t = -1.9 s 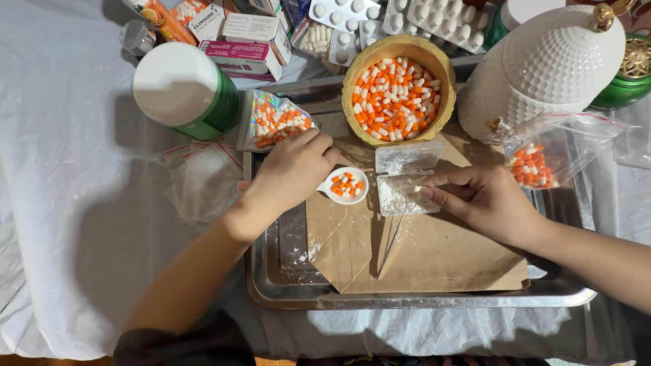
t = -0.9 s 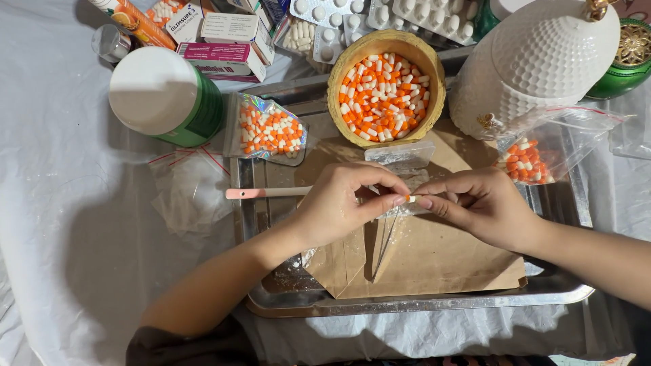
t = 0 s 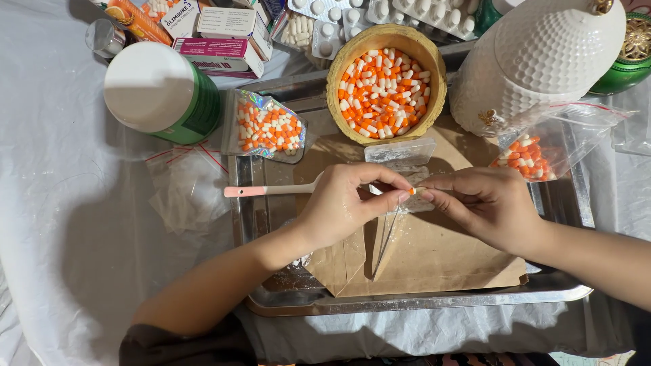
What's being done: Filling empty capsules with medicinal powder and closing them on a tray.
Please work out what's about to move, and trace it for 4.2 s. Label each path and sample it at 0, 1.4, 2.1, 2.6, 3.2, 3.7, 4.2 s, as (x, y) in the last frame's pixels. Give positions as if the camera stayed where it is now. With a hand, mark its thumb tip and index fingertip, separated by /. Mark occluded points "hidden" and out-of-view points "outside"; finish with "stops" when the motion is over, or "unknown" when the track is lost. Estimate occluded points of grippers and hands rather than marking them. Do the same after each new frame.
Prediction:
orange and white capsule: (414, 191) (332, 184) hidden hidden hidden hidden hidden
white capsule body: hidden hidden hidden hidden (417, 211) (410, 205) (410, 199)
left hand: (404, 199)/(409, 188) (324, 192)/(323, 182) (364, 98)/(373, 91) (367, 94)/(374, 88) (398, 218)/(416, 204) (393, 215)/(405, 206) (305, 151)/(305, 153)
right hand: (430, 198)/(430, 185) (428, 205)/(426, 193) (425, 206)/(423, 197) (426, 203)/(422, 196) (419, 223)/(408, 203) (420, 213)/(410, 204) (420, 208)/(416, 198)

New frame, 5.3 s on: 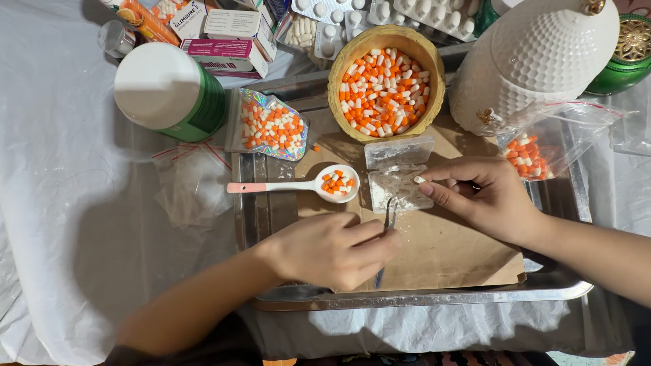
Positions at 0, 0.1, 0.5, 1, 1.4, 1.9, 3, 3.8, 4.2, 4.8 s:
metal tweezers: (387, 234) (383, 266) (354, 230) (366, 187) (368, 188) (372, 185) (370, 187) (370, 186) (382, 187) (369, 189)
left hand: (367, 261)/(376, 246) (366, 266)/(387, 251) (375, 237)/(380, 222) (382, 191)/(374, 185) (380, 191)/(374, 189) (369, 190)/(364, 184) (372, 192)/(366, 187) (369, 192)/(363, 184) (383, 193)/(377, 185) (369, 192)/(365, 187)

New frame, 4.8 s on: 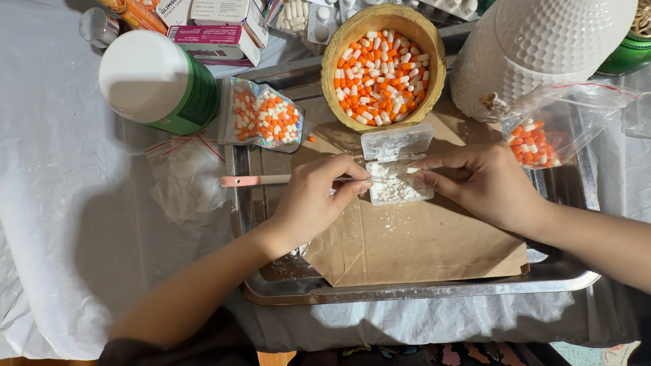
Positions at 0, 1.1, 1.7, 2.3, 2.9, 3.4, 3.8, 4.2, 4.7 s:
metal tweezers: (364, 180) (373, 178) (363, 180) (368, 180) (391, 179) (363, 177) (373, 175) (360, 177) (384, 178)
left hand: (366, 183)/(362, 177) (378, 184)/(372, 176) (365, 185)/(358, 180) (367, 185)/(363, 183) (380, 188)/(374, 180) (365, 182)/(357, 177) (373, 180)/(365, 175) (361, 181)/(354, 176) (373, 190)/(366, 184)

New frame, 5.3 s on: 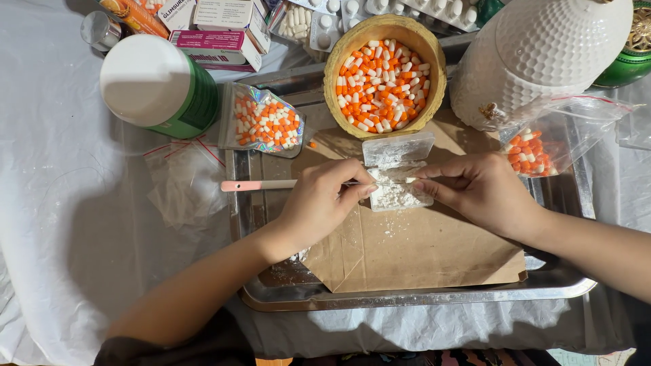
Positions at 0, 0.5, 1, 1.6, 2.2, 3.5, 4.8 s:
metal tweezers: (368, 183) (363, 182) (372, 192) (387, 224) (377, 243) stops
white capsule body: (411, 180) (410, 181) (410, 182) (409, 182) (408, 183) (411, 194) hidden
orange capsule cap: (312, 144) (312, 144) (312, 144) (312, 144) hidden (402, 194) (344, 182)
left hand: (371, 188)/(363, 185) (365, 185)/(361, 181) (361, 210)/(359, 201) (368, 266)/(374, 253) (307, 163)/(314, 156) (396, 200)/(401, 189) (345, 188)/(344, 178)
right hand: (423, 189)/(417, 178) (420, 192)/(414, 180) (420, 191)/(415, 181) (425, 192)/(418, 183) (423, 192)/(416, 185) (423, 202)/(417, 194) (425, 202)/(420, 191)

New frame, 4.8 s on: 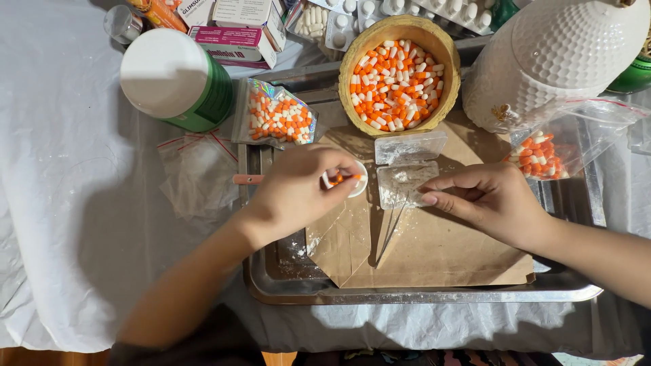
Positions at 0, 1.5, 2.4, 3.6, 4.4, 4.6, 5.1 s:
left hand: (357, 183)/(355, 173) (386, 88)/(388, 86) (408, 198)/(415, 184) (409, 203)/(424, 190) (413, 197)/(418, 186) (414, 198)/(418, 189) (415, 203)/(417, 194)
right hand: (434, 200)/(429, 190) (434, 197)/(430, 194) (431, 201)/(428, 192) (431, 204)/(422, 197) (438, 198)/(431, 188) (442, 202)/(437, 193) (442, 209)/(441, 200)

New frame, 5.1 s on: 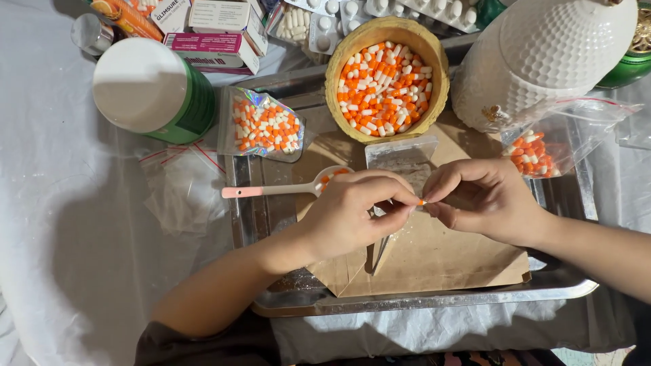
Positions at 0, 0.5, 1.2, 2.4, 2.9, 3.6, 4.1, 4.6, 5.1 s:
metal tweezers: (379, 253) (379, 253) (379, 253) (379, 253) (379, 253) (379, 253) (386, 255) (391, 256) (396, 257)
white capsule body: hidden hidden hidden (420, 192) (421, 205) (418, 255) stops
orange capsule cap: (420, 202) hidden hidden hidden hidden hidden (341, 227) hidden hidden
left hand: (410, 212)/(412, 203) (385, 204)/(392, 189) (381, 208)/(384, 201) (326, 234)/(334, 221) (390, 230)/(406, 202) (397, 223)/(405, 215) (412, 266)/(407, 258) (418, 254)/(414, 246) (372, 276)/(368, 263)
right hand: (436, 214)/(435, 206) (426, 212)/(427, 198) (430, 210)/(433, 196) (437, 205)/(435, 194) (438, 213)/(435, 204) (426, 215)/(414, 202) (447, 178)/(437, 170) (448, 177)/(440, 168) (449, 173)/(440, 166)

